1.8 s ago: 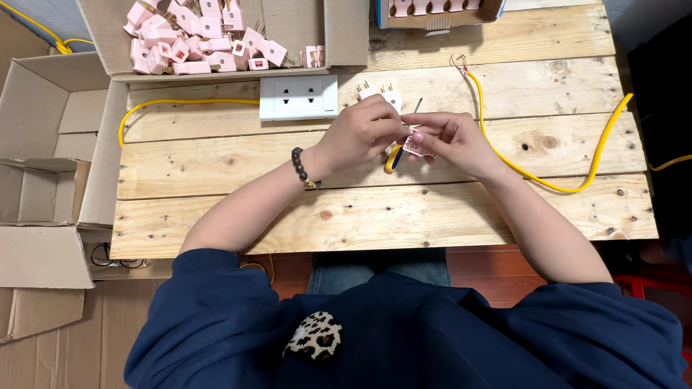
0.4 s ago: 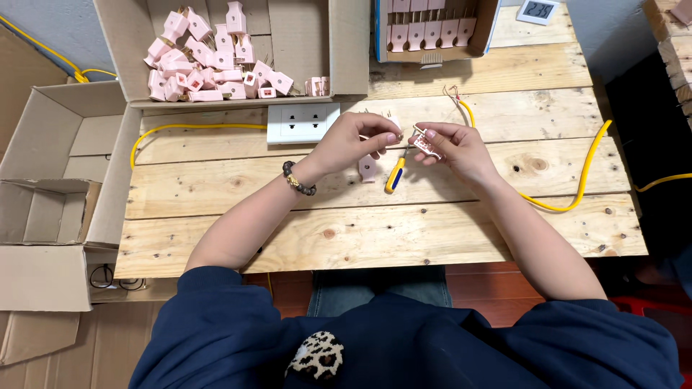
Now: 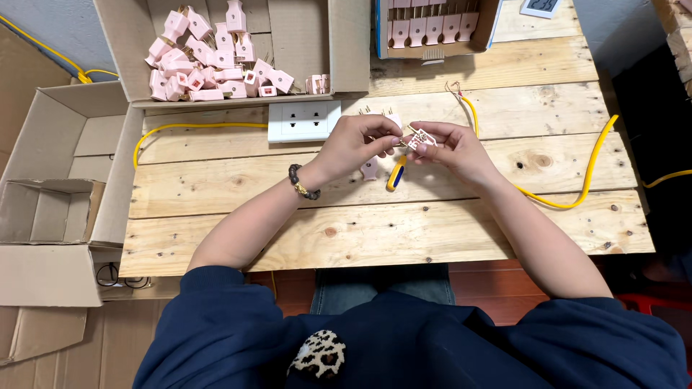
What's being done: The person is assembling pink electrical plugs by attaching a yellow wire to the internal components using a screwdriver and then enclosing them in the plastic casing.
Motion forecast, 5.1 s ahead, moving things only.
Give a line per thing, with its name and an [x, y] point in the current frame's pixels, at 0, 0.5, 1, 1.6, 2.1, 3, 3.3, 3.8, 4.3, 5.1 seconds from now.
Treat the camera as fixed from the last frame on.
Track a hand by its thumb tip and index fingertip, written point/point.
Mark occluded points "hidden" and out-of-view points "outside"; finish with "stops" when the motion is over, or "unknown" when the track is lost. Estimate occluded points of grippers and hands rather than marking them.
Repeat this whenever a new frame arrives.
pink plug with brass pins: [419, 140] [418, 143] [416, 147] [417, 149] [415, 148] [443, 124] [437, 124] [418, 136] [408, 143] [411, 143]
pink plug cover: [370, 169] hidden hidden hidden hidden [369, 169] [373, 159] [402, 141] [404, 144] hidden
left hand: [395, 142]/[402, 136] [399, 149]/[408, 146] [401, 146]/[409, 144] [398, 144]/[405, 149] [399, 146]/[401, 151] [366, 187]/[367, 161] [371, 178]/[370, 152] [402, 162]/[405, 125] [403, 164]/[408, 128] [412, 159]/[407, 113]
right hand: [418, 145]/[412, 127] [415, 151]/[409, 129] [412, 160]/[406, 132] [412, 164]/[405, 134] [412, 161]/[406, 136] [442, 117]/[440, 110] [454, 116]/[435, 111] [429, 138]/[415, 122] [415, 150]/[405, 127] [409, 154]/[408, 130]

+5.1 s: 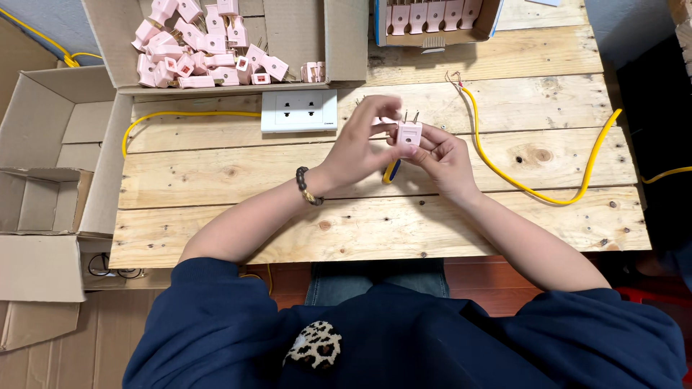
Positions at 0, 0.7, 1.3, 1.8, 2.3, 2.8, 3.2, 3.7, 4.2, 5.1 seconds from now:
pink plug with brass pins: [409, 135] [422, 121] [477, 82] [475, 83] [408, 137] [411, 130] [410, 133] [455, 98] [437, 110] [425, 123]
yellow and blue screwdriver: [390, 170] [390, 170] [390, 170] [390, 170] [390, 170] [390, 170] [390, 170] [401, 164] [367, 150] [399, 139]
left hand: [409, 152]/[405, 104] [404, 125]/[410, 105] [438, 130]/[440, 129] [437, 132]/[435, 132] [396, 131]/[404, 137] [399, 130]/[407, 128] [404, 135]/[409, 129] [406, 182]/[403, 149] [375, 153]/[375, 146] [392, 144]/[390, 150]
right hand: [407, 147]/[406, 121] [416, 131]/[416, 108] [472, 84]/[473, 78] [470, 84]/[474, 78] [406, 144]/[409, 124] [408, 139]/[410, 121] [403, 140]/[406, 124] [448, 102]/[446, 95] [430, 119]/[432, 109] [418, 133]/[421, 122]

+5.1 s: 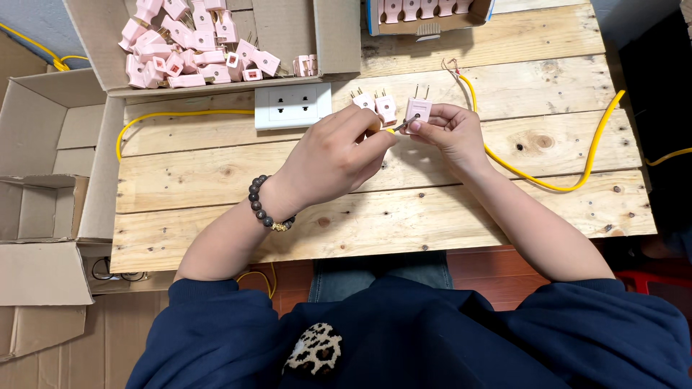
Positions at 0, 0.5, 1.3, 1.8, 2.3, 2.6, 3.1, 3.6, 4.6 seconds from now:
pink plug with brass pins: [417, 113] [413, 116] [404, 123] [401, 127] [404, 125] [403, 122] [405, 122] [408, 122] [400, 123]
yellow and blue screwdriver: [387, 132] [381, 145] [372, 141] [381, 144] [368, 142] [374, 142] [379, 139] [372, 134] [377, 134]
left hand: [381, 137]/[379, 143] [378, 143]/[388, 146] [378, 139]/[391, 132] [391, 145]/[408, 130] [382, 142]/[401, 112] [391, 145]/[409, 117] [374, 141]/[411, 120] [382, 139]/[411, 110] [378, 138]/[412, 119]
right hand: [411, 124]/[414, 112] [407, 129]/[412, 117] [398, 135]/[404, 125] [397, 135]/[401, 126] [397, 134]/[402, 127] [398, 134]/[403, 127] [400, 131]/[407, 123] [401, 134]/[408, 129] [396, 136]/[403, 128]

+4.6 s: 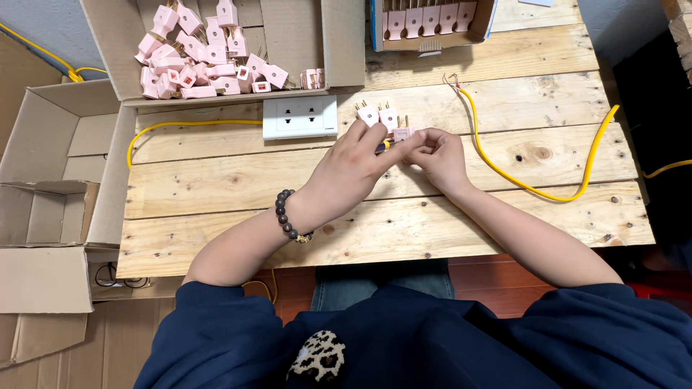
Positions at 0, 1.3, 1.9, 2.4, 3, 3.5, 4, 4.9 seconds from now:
pink plug with brass pins: [403, 135] [405, 135] [417, 121] outside outside outside hidden hidden
yellow and blue screwdriver: [383, 146] [374, 135] [418, 227] stops
blue carton of pink plugs: [431, 23] [431, 23] [431, 23] [431, 23] [431, 23] [431, 23] [428, 12] [425, 3]
left hand: [383, 149]/[416, 132] [381, 140]/[404, 130] [426, 241]/[432, 232] [421, 232]/[423, 230] stops
right hand: [399, 148]/[406, 140] [400, 147]/[406, 140] [413, 121]/[413, 122] outside outside outside unknown

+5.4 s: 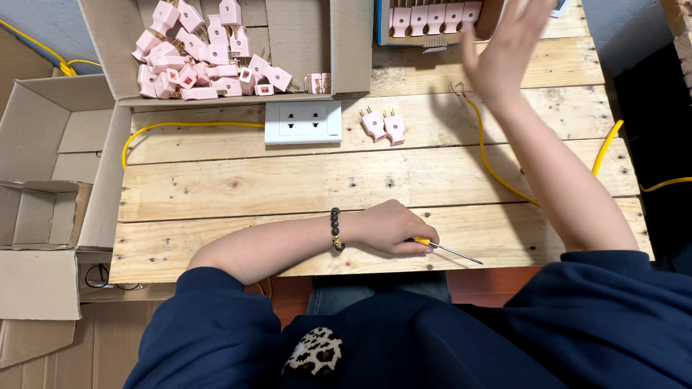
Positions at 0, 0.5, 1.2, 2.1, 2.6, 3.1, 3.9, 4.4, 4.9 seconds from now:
yellow and blue screwdriver: [423, 241] [424, 241] [376, 180] [361, 167] [361, 162] [376, 158] [391, 145] [390, 130] [376, 134]
pink plug with brass pins: [394, 128] [400, 128] [430, 115] [436, 132] [427, 131] [424, 137] [434, 126] [435, 121] [433, 120]
left hand: [428, 252]/[430, 248] [430, 252]/[436, 246] [378, 192]/[390, 174] [368, 170]/[364, 160] [362, 172]/[365, 159] [379, 164]/[384, 149] [383, 154]/[379, 147] [385, 138]/[389, 130] [390, 140]/[395, 130]
right hand: [459, 30]/outside [396, 148]/[400, 114] [444, 118]/[430, 104] [437, 130]/[425, 123] [424, 147]/[416, 115] [426, 151]/[414, 113] [432, 140]/[428, 105] [432, 135]/[432, 100] [435, 128]/[428, 104]

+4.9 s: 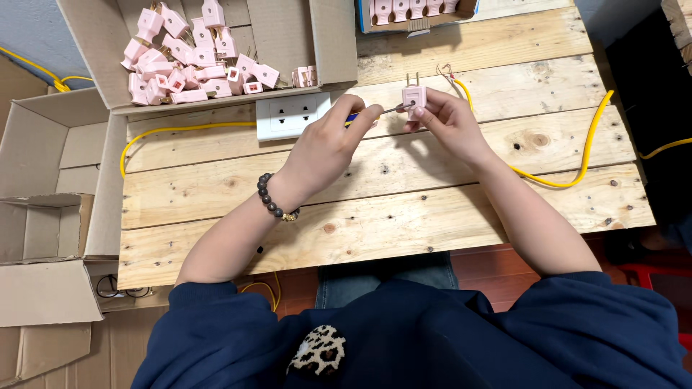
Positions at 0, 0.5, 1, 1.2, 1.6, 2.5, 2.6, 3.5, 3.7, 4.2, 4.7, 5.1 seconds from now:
yellow and blue screwdriver: [355, 117] [376, 125] [377, 127] [366, 130] [363, 125] [382, 121] [377, 120] [339, 141] [339, 152] [358, 127] [371, 127] [372, 120]
pink plug with brass pins: [414, 100] [418, 98] [415, 99] [416, 98] [414, 100] [421, 97] [428, 89] [421, 98] [418, 99] [411, 104] [407, 107] [413, 102]
left hand: [369, 122]/[373, 111] [373, 131]/[370, 121] [379, 136]/[378, 119] [374, 132]/[379, 123] [372, 128]/[377, 123] [378, 132]/[383, 120] [374, 126]/[373, 118] [339, 144]/[350, 134] [340, 155]/[348, 146] [359, 136]/[360, 118] [370, 131]/[370, 123] [372, 129]/[373, 119]
right hand: [417, 109]/[409, 85] [418, 107]/[408, 92] [413, 112]/[408, 92] [413, 111]/[408, 91] [411, 112]/[407, 93] [420, 106]/[421, 84] [421, 104]/[423, 82] [418, 106]/[413, 95] [416, 108]/[411, 97] [410, 114]/[404, 102] [405, 117]/[401, 103] [411, 111]/[409, 95]

